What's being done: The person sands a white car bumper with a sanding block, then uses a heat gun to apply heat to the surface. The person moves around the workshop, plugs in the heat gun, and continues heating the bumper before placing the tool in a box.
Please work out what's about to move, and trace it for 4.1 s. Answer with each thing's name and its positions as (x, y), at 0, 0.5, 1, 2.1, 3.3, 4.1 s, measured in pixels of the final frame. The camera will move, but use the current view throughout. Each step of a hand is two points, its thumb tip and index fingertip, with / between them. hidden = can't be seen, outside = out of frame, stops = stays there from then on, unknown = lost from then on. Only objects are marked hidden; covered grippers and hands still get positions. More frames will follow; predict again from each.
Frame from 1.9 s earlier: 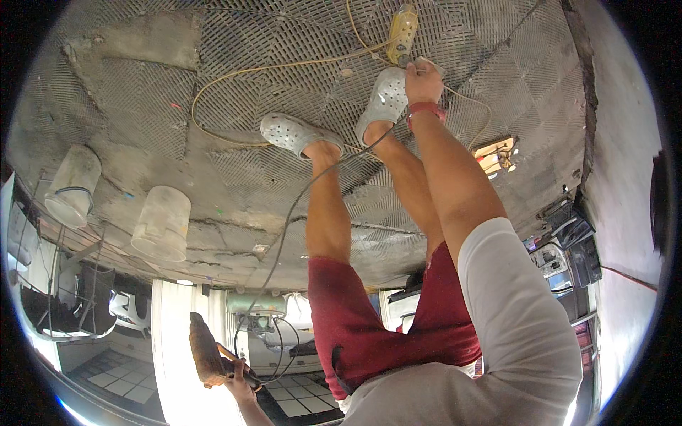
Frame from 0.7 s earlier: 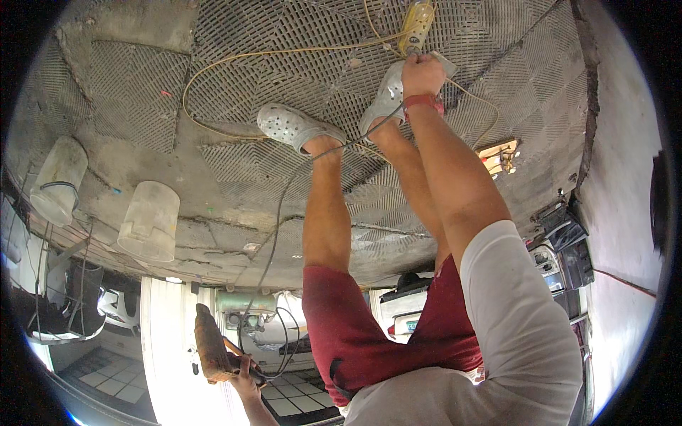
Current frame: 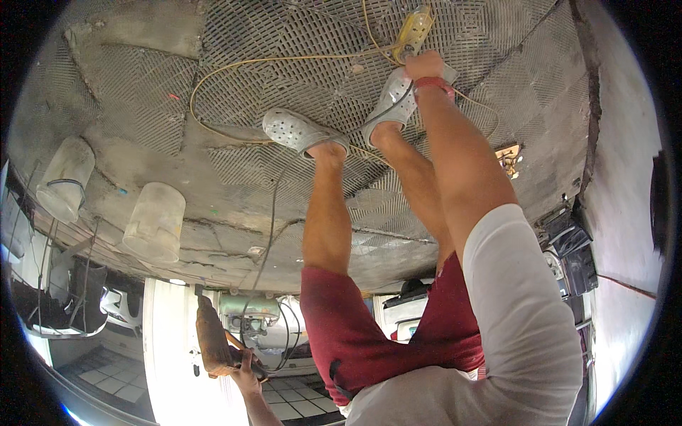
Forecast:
orange heat gun with black cord: (215, 340) (225, 361) (216, 395) (75, 382) hidden hidden
yellow power strip with extension cord: (413, 33) (423, 114) (191, 15) (70, 67) (79, 44) (79, 44)
left hand: (243, 349)/(243, 352) (257, 368)/(255, 366) (230, 393)/(231, 389) (78, 385)/(78, 379) unknown
right hand: (411, 58)/(422, 63) (461, 123)/(458, 117) (62, 274)/(62, 248) unknown

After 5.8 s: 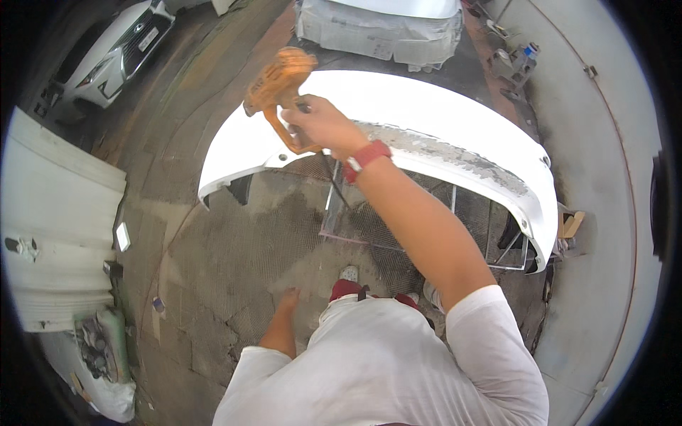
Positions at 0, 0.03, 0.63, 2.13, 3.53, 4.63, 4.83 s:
orange heat gun with black cord: (279, 81) (280, 75) (505, 90) (576, 202) (581, 289) (593, 240) (589, 235)
left hand: (300, 287)/(296, 286) (296, 289)/(292, 288) (306, 285)/(304, 284) (363, 272)/(354, 260) (482, 282)/(474, 277) (505, 308)/(500, 304) (500, 301)/(496, 297)
right hand: (289, 111)/(292, 116) (285, 105)/(288, 111) (504, 110)/(504, 113) (563, 212)/(556, 212) (573, 306)/(569, 302) (591, 262)/(588, 256) (587, 257)/(584, 252)

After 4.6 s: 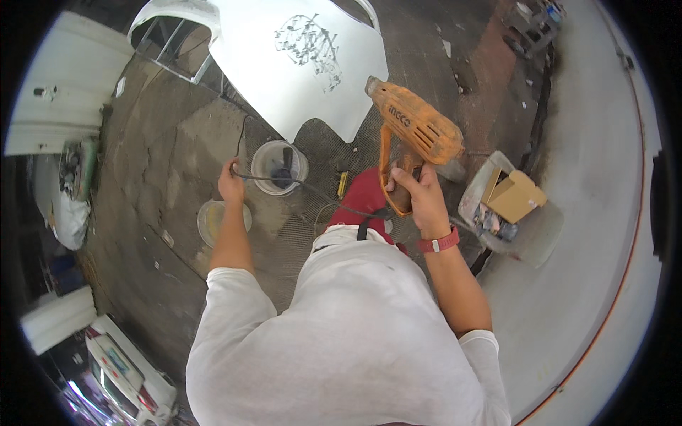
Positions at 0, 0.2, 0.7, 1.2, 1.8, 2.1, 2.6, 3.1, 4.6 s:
orange heat gun with black cord: (417, 124) (404, 106) (351, 55) (410, 48) (393, 48) (394, 52) (388, 41) (361, 17) (415, 1)
left hand: (233, 165)/(233, 159) (233, 153)/(232, 146) (216, 127)/(208, 121) (267, 172)/(262, 169) (332, 198)/(328, 199) (350, 193)/(346, 198) (370, 201)/(370, 212) (378, 202)/(380, 211) (383, 207)/(384, 219)
right hand: (393, 171)/(396, 159) (384, 154)/(387, 142) (327, 100)/(336, 84) (388, 73)/(394, 71) (396, 69)/(403, 58) (405, 69)/(410, 57) (410, 58)/(408, 43) (390, 38)/(387, 23) (417, 13)/(416, 18)

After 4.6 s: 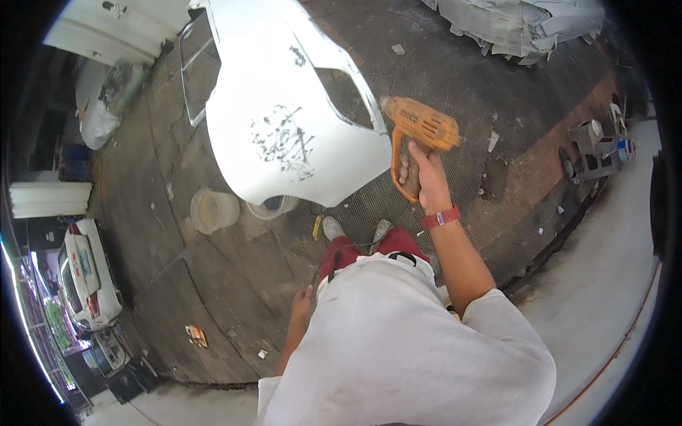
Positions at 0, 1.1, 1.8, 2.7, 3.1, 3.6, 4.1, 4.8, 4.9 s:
orange heat gun with black cord: (421, 124) (366, 168) (365, 167) (346, 123) (351, 70) (359, 171) (364, 171) (349, 146) (339, 133)
right hand: (411, 144)/(409, 147) (373, 201)/(384, 171) (373, 199)/(383, 171) (345, 153)/(356, 134) (333, 103)/(341, 97) (366, 203)/(379, 170) (372, 203)/(383, 188) (359, 180)/(369, 160) (349, 168)/(359, 145)

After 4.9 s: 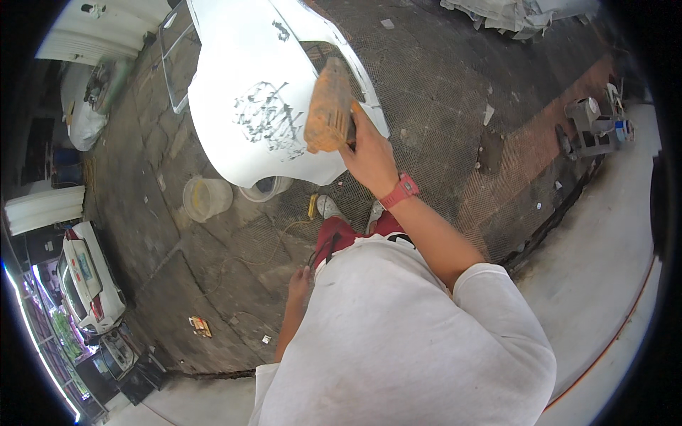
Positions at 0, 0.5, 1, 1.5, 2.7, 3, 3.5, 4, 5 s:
orange heat gun with black cord: (329, 108) (353, 133) (340, 143) (332, 142) (386, 164) (358, 147) (356, 144) (351, 141) (310, 83)
left hand: (308, 267)/(309, 273) (307, 272)/(309, 277) (293, 249)/(291, 255) (297, 197)/(293, 202) (323, 247)/(317, 252) (322, 255)/(317, 257) (310, 243)/(311, 246) (301, 239)/(302, 241) (297, 234)/(300, 239)
right hand: (341, 143)/(352, 119) (362, 165)/(374, 137) (347, 170)/(360, 147) (340, 177)/(348, 157) (402, 193)/(406, 171) (375, 180)/(383, 153) (363, 175)/(375, 152) (358, 174)/(370, 149) (317, 115)/(329, 91)

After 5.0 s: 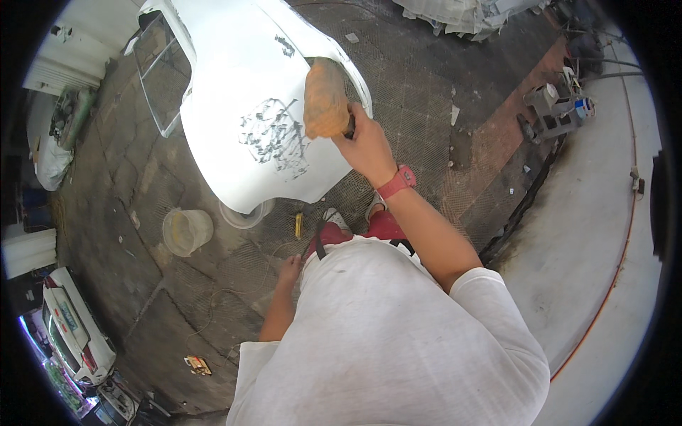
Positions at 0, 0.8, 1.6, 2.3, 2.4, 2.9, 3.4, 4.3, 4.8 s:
orange heat gun with black cord: (326, 99) (413, 134) (364, 156) (353, 136) (341, 120) (361, 151) stops
right hand: (336, 130)/(345, 107) (399, 157)/(402, 156) (371, 182)/(382, 159) (361, 166)/(373, 139) (351, 151)/(362, 124) (368, 177)/(380, 154) stops

